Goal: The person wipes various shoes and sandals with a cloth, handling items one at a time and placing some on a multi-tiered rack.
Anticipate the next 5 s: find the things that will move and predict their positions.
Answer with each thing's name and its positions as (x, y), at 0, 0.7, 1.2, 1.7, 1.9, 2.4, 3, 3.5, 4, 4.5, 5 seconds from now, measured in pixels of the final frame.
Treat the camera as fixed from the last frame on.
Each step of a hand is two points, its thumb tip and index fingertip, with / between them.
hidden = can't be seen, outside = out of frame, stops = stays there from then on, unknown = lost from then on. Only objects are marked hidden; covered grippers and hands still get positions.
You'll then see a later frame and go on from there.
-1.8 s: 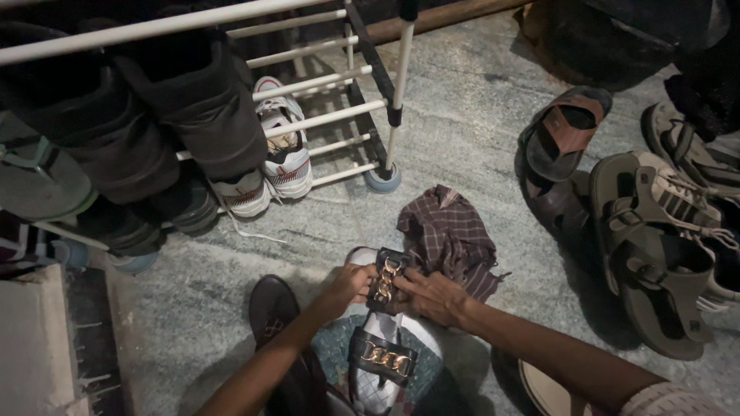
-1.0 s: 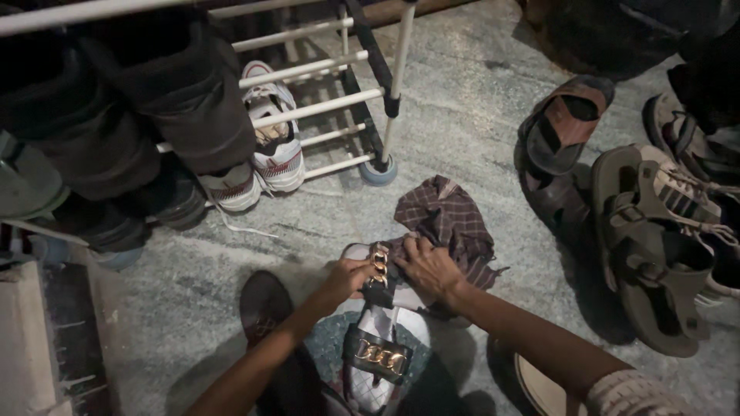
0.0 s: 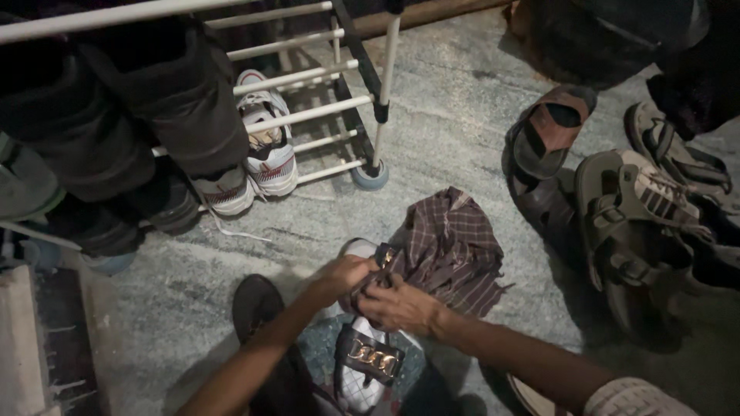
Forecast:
maroon plaid cloth: (449, 254) (447, 247) (447, 253) (469, 248) (473, 254) (473, 247) (481, 248) (490, 238) (482, 236) (485, 240) (463, 242)
black and grey sandal with gold chain: (387, 275) (385, 285) (375, 289) (378, 266) (368, 264) stops
black and grey sandal with gold chain: (368, 357) (368, 357) (368, 357) (368, 357) (368, 357) (365, 339) (366, 370) (382, 301) (375, 303) (377, 301) (368, 307)
left hand: (371, 274)/(377, 274) (364, 265)/(372, 276) (358, 260)/(366, 267) (368, 261)/(373, 246) (358, 264)/(345, 229) (372, 323)/(364, 306) (366, 369)/(371, 369) (374, 320)/(384, 299) (365, 318)/(371, 308) (365, 328)/(371, 309) (360, 305)/(362, 290)
right hand: (386, 317)/(377, 309) (403, 301)/(376, 292) (408, 300)/(381, 272) (423, 318)/(398, 287) (436, 316)/(416, 298) (421, 316)/(387, 277) (442, 306)/(405, 263) (464, 275)/(440, 225) (423, 267)/(401, 222) (452, 297)/(440, 282) (395, 344)/(360, 327)

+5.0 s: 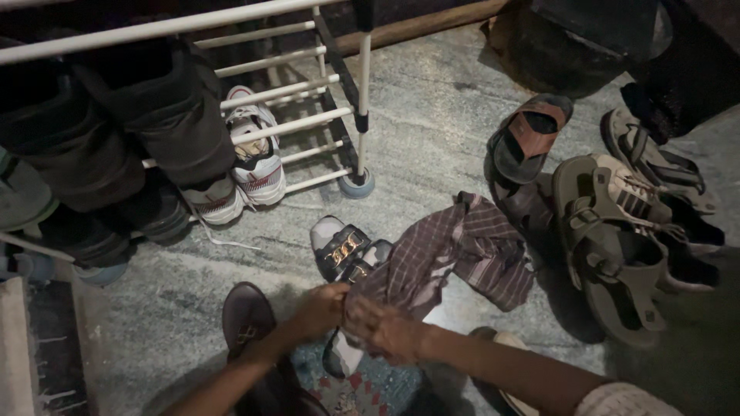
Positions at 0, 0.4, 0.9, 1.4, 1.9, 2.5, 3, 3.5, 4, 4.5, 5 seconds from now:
maroon plaid cloth: (449, 248) (465, 248) (464, 248) (464, 250) (452, 250) stops
black and grey sandal with gold chain: (356, 312) (361, 308) (373, 300) (343, 307) (346, 304) (343, 306) (346, 306) (344, 303) (343, 304) (351, 290) (351, 288)
left hand: (350, 311)/(352, 296) (347, 305)/(350, 306) (374, 273)/(371, 278) (357, 290)/(348, 285) (371, 319)/(355, 305) (361, 319)/(346, 303) (354, 306)/(347, 290) (341, 297)/(346, 290) (343, 298)/(348, 291) (347, 297)/(349, 271) (350, 283)/(352, 268)
right hand: (384, 350)/(349, 332) (433, 290)/(433, 286) (412, 272)/(398, 239) (425, 289)/(405, 272) (416, 324)/(385, 303) (372, 356)/(359, 324) (371, 376)/(357, 332) (366, 362)/(364, 327) (379, 369)/(364, 333) (365, 317)/(380, 283) (378, 321)/(387, 278)

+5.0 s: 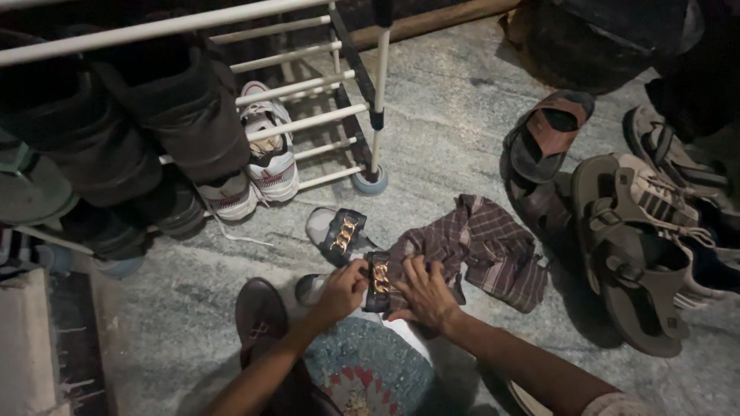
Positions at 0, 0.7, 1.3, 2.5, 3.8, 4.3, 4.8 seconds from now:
maroon plaid cloth: (462, 250) (467, 248) (471, 252) (476, 249) (476, 254) (491, 248) (483, 245)
left hand: (363, 282)/(365, 267) (381, 291)/(374, 282) (382, 291)/(379, 285) (373, 272)/(365, 273) (379, 278)/(372, 277) (379, 275)/(370, 277) (392, 296)/(372, 275)
right hand: (391, 320)/(400, 277) (399, 307)/(404, 273) (416, 297)/(406, 268) (416, 297)/(404, 266) (418, 296)/(423, 274) (456, 300)/(474, 290) (429, 296)/(417, 275)

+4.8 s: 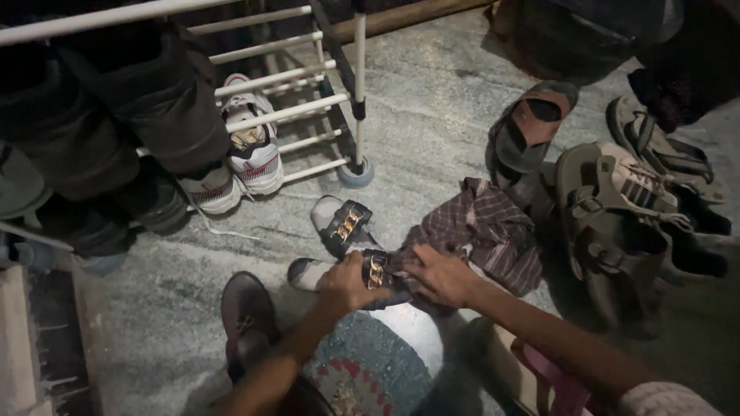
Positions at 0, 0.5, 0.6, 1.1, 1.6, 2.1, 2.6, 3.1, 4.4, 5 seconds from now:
black and grey sandal with gold chain: (357, 278) (358, 277) (359, 277) (360, 278) (358, 274) (360, 274) (355, 284) (353, 282) (346, 244) (353, 250)
left hand: (382, 287)/(363, 266) (381, 282)/(365, 273) (380, 285)/(364, 273) (377, 286)/(377, 270) (377, 287)/(380, 279) (383, 277)/(380, 266) (376, 267)/(381, 262) (377, 264)/(374, 247) (372, 238)/(361, 211) (351, 232)/(353, 222)
right hand: (419, 287)/(406, 266) (412, 284)/(400, 269) (413, 292)/(417, 287) (417, 279)/(416, 273) (430, 300)/(425, 297) (429, 279)/(403, 252) (408, 297)/(383, 263) (398, 254)/(394, 233) (393, 225)/(395, 208) (456, 254)/(430, 216)

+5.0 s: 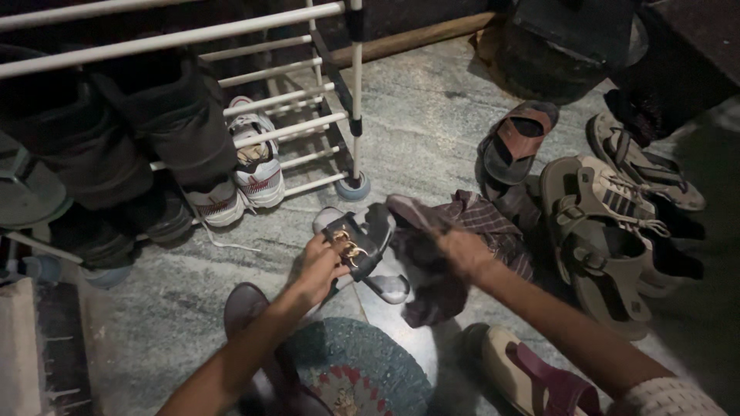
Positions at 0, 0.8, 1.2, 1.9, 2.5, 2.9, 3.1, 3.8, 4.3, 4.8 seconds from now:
black and grey sandal with gold chain: (365, 263) (365, 263) (358, 252) (356, 240) (353, 241) (352, 245) (339, 243) (342, 258) (337, 251) (348, 240)
black and grey sandal with gold chain: (347, 260) (367, 266) (407, 260) (413, 277) (407, 284) (401, 278) (390, 273) (388, 264) (382, 263) (390, 275)
left hand: (345, 242)/(346, 234) (368, 235)/(370, 236) (339, 241)/(339, 226) (350, 256)/(341, 222) (352, 251)/(335, 223) (343, 270)/(339, 225) (317, 252)/(338, 216) (333, 254)/(349, 226) (327, 247)/(347, 221) (332, 249)/(372, 221)
right hand: (446, 261)/(419, 226) (382, 262)/(406, 211) (422, 250)/(446, 227) (418, 260)/(450, 240) (409, 265)/(435, 245) (404, 277)/(432, 245) (384, 294)/(417, 245) (371, 299)/(354, 254) (364, 297)/(363, 257) (371, 279)/(381, 246)

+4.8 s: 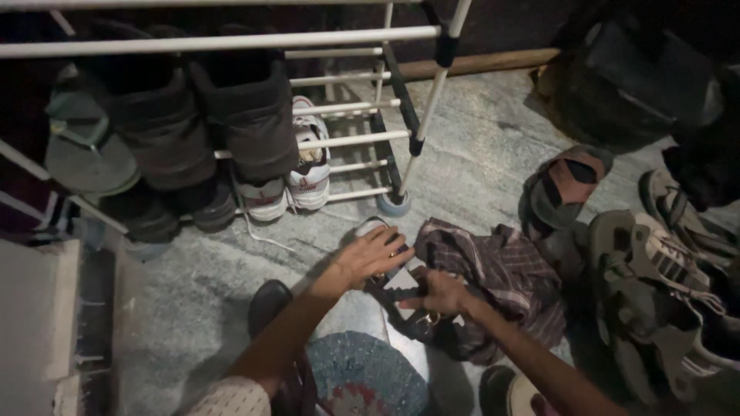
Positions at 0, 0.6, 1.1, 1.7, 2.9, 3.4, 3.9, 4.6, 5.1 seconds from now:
black and grey sandal with gold chain: (387, 263) (386, 235) (365, 193) (384, 182) (398, 165) (369, 98) (281, 67) outside outside
black and grey sandal with gold chain: (422, 306) (420, 292) (400, 272) (408, 254) (420, 247) (402, 203) (334, 163) (151, 97) (14, 64)
left hand: (367, 268)/(414, 247) (342, 237)/(403, 213) (315, 223)/(324, 161) (382, 244)/(337, 184) (386, 220)/(350, 165) (359, 182)/(314, 106) (279, 142)/(240, 83) (70, 65)/(53, 31) outside
right hand: (404, 307)/(416, 273) (405, 280)/(409, 259) (387, 243)/(386, 236) (398, 224)/(402, 226) (422, 202)/(414, 215) (431, 174)/(412, 156) (365, 180)/(356, 152) (159, 88)/(165, 87) (32, 52)/(31, 61)

